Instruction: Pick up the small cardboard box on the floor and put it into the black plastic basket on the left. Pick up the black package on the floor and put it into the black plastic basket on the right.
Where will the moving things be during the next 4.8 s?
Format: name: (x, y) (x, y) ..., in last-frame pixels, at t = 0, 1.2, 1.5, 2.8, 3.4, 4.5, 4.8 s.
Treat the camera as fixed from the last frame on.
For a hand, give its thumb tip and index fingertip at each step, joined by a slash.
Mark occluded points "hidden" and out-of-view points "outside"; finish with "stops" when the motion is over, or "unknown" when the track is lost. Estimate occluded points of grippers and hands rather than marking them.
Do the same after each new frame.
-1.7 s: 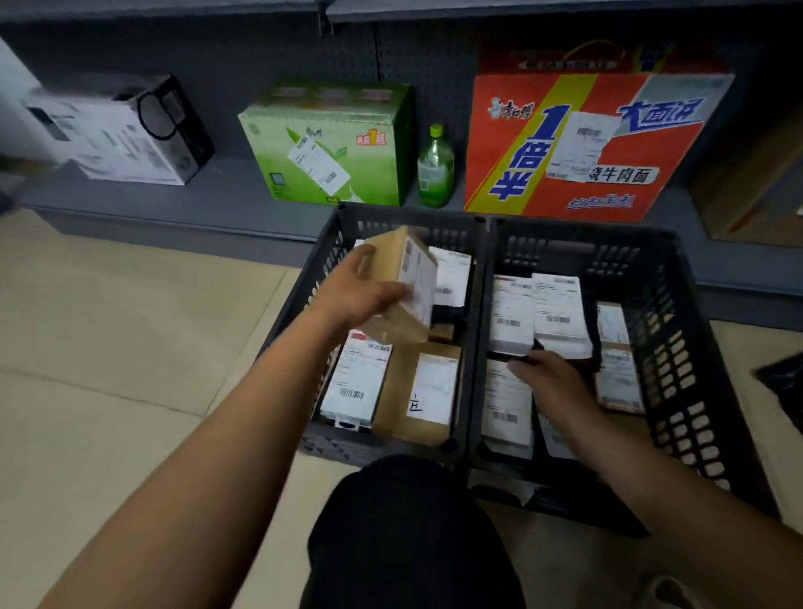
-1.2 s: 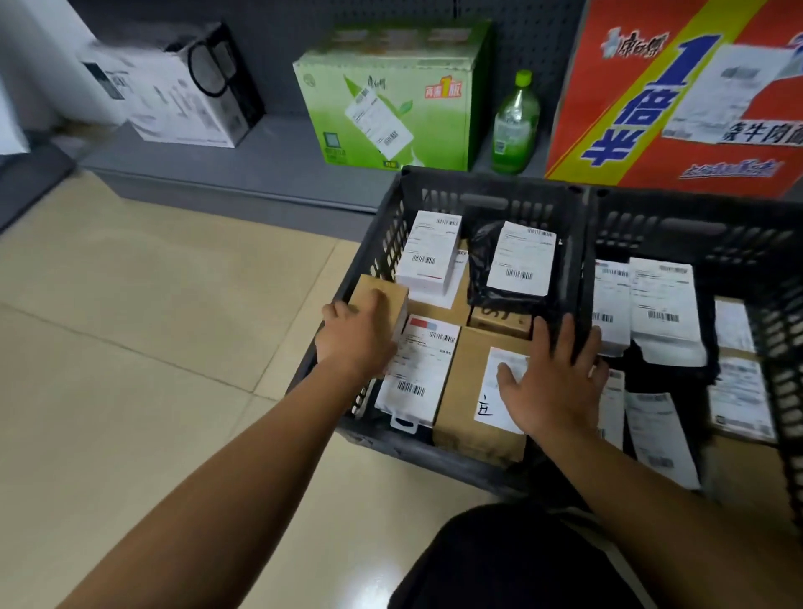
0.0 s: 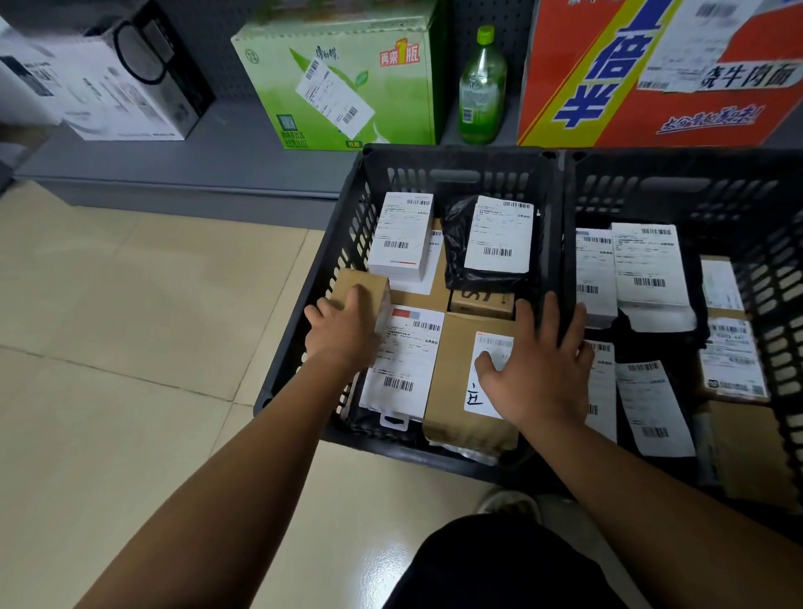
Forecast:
small brown taped cardboard box: (361, 299) (363, 309) (365, 315) hidden hidden (356, 326) (356, 326)
left hand: (380, 329)/(355, 291) (372, 348)/(361, 306) (385, 319)/(370, 297) outside outside outside outside
right hand: (484, 354)/(526, 302) (481, 353)/(522, 301) (499, 355)/(534, 295) outside outside outside outside

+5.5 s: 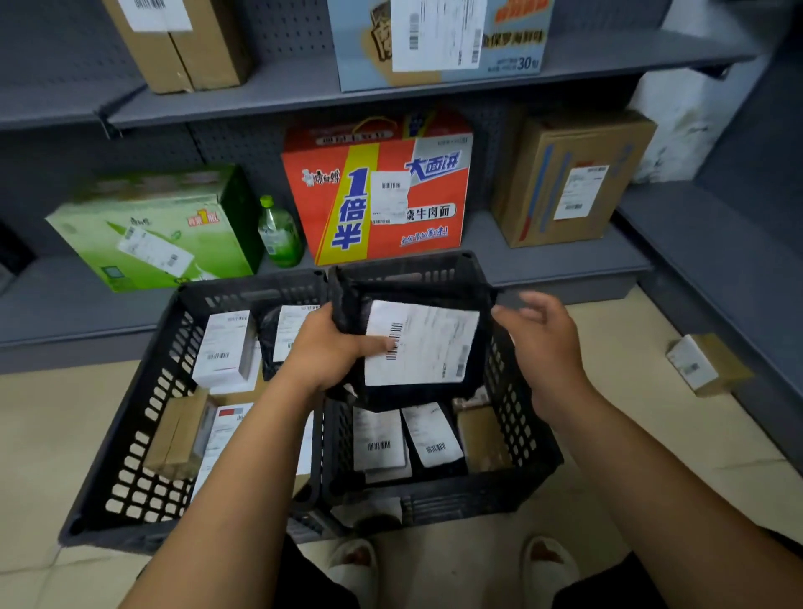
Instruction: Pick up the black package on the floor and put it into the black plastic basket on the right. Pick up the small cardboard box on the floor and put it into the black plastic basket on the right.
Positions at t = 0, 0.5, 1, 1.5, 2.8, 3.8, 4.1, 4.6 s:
black plastic package with white label: (414, 344) (451, 284) (461, 386) (425, 419) (424, 414) (427, 426) stops
left hand: (393, 348)/(380, 323) (419, 309)/(407, 304) (351, 371)/(309, 353) (341, 386)/(316, 349) (341, 392)/(313, 348) (339, 394)/(313, 352) (343, 395)/(315, 352) (489, 374)/(468, 348)
right hand: (497, 304)/(516, 293) (480, 303)/(478, 299) (472, 378)/(481, 368) (446, 413)/(450, 410) (402, 422)/(409, 392) (407, 463)/(408, 403) (437, 426)/(430, 375) (583, 346)/(590, 330)

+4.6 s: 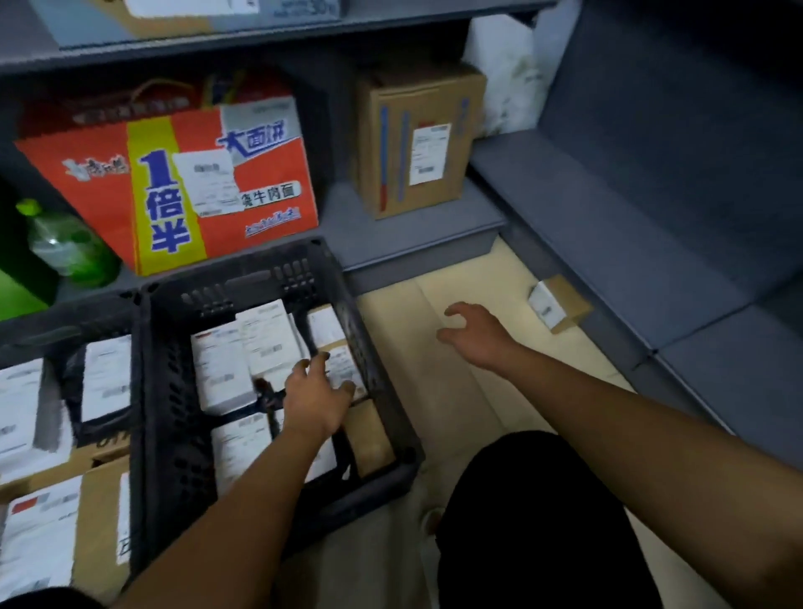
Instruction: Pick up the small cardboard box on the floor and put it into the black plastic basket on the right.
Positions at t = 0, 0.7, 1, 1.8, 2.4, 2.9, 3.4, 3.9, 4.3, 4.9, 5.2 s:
small cardboard box with large white label: (558, 303) (558, 303) (562, 303) (510, 327) (286, 341) (196, 442) (203, 378) (295, 351) (319, 326) (325, 305) (326, 304)
left hand: (347, 383)/(325, 356) (465, 390)/(459, 377) (471, 387)/(468, 370) (471, 348)/(466, 325) (206, 327)/(210, 315) (116, 443)/(150, 408) (158, 377)/(131, 361) (159, 387)/(101, 384) (172, 419)/(121, 395) stops
right hand: (436, 333)/(444, 312) (551, 353)/(578, 339) (549, 326)/(573, 304) (529, 312)/(524, 323) (294, 307)/(299, 318) (157, 393)/(169, 385) (140, 426)/(203, 356) (246, 388)/(287, 330) (287, 364)/(310, 315) (295, 327)/(317, 301) (291, 327)/(317, 303)

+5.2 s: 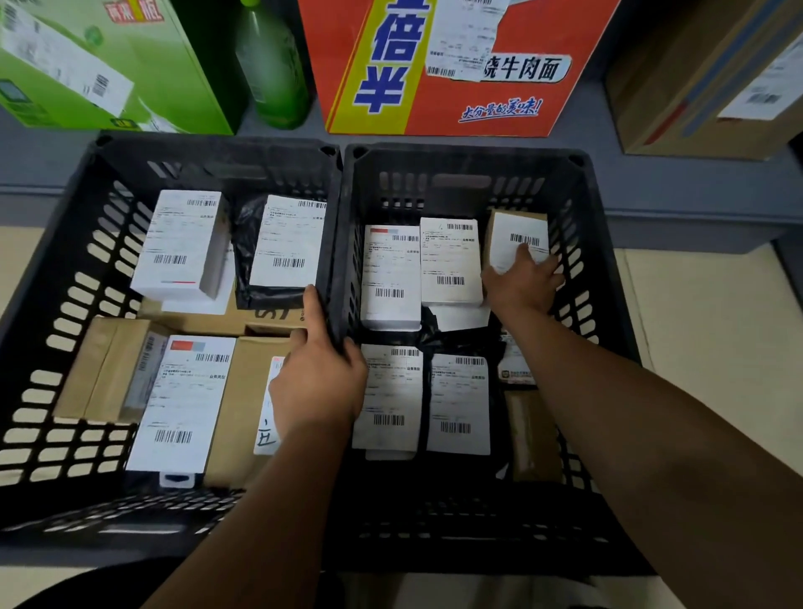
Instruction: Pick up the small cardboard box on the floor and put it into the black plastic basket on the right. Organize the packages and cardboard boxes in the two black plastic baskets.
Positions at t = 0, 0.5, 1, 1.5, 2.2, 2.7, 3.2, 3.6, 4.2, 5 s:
small cardboard box with large white label: (517, 246) (520, 250) (519, 252) (518, 262) stops
left hand: (343, 336)/(301, 283) (342, 343)/(327, 286) (341, 344)/(328, 287) (332, 348)/(328, 287) (320, 480)/(333, 466) (25, 589)/(54, 593) (200, 445)/(173, 386) (236, 420)/(204, 366) (279, 299)/(290, 244) (209, 279)/(177, 243)
right hand: (486, 265)/(525, 245) (493, 279)/(521, 259) (498, 291)/(519, 272) (549, 262)/(540, 233) outside outside (274, 427)/(346, 359) (292, 351)/(347, 295) (290, 350)/(345, 290) (287, 350)/(342, 290)

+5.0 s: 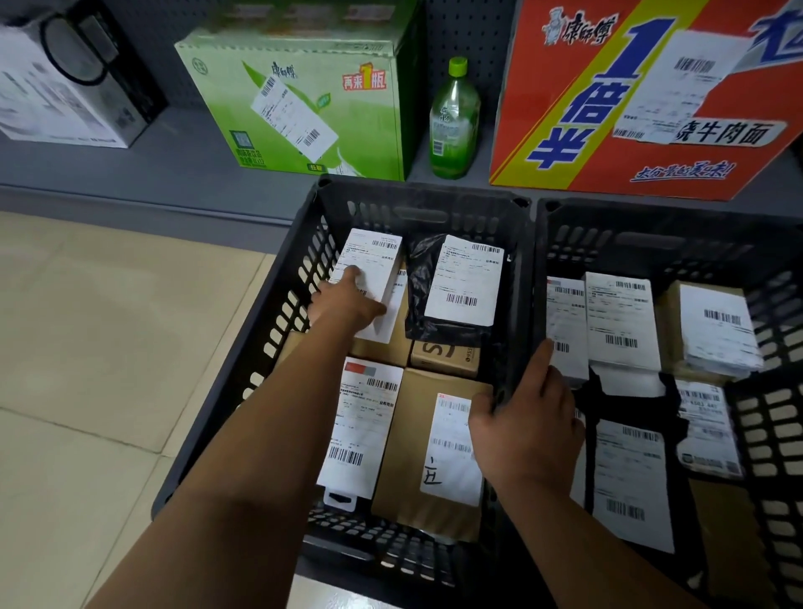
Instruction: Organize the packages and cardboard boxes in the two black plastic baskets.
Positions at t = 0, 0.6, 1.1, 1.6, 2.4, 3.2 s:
left hand: (384, 308)/(359, 272) (381, 300)/(355, 277) (391, 286)/(359, 255) (573, 385)/(528, 310) (553, 394)/(542, 314) (555, 393)/(544, 316)
right hand: (484, 391)/(550, 339) (483, 391)/(549, 339) (482, 386)/(549, 337) (618, 488)/(648, 443) (641, 537)/(625, 441) (669, 556)/(664, 529)

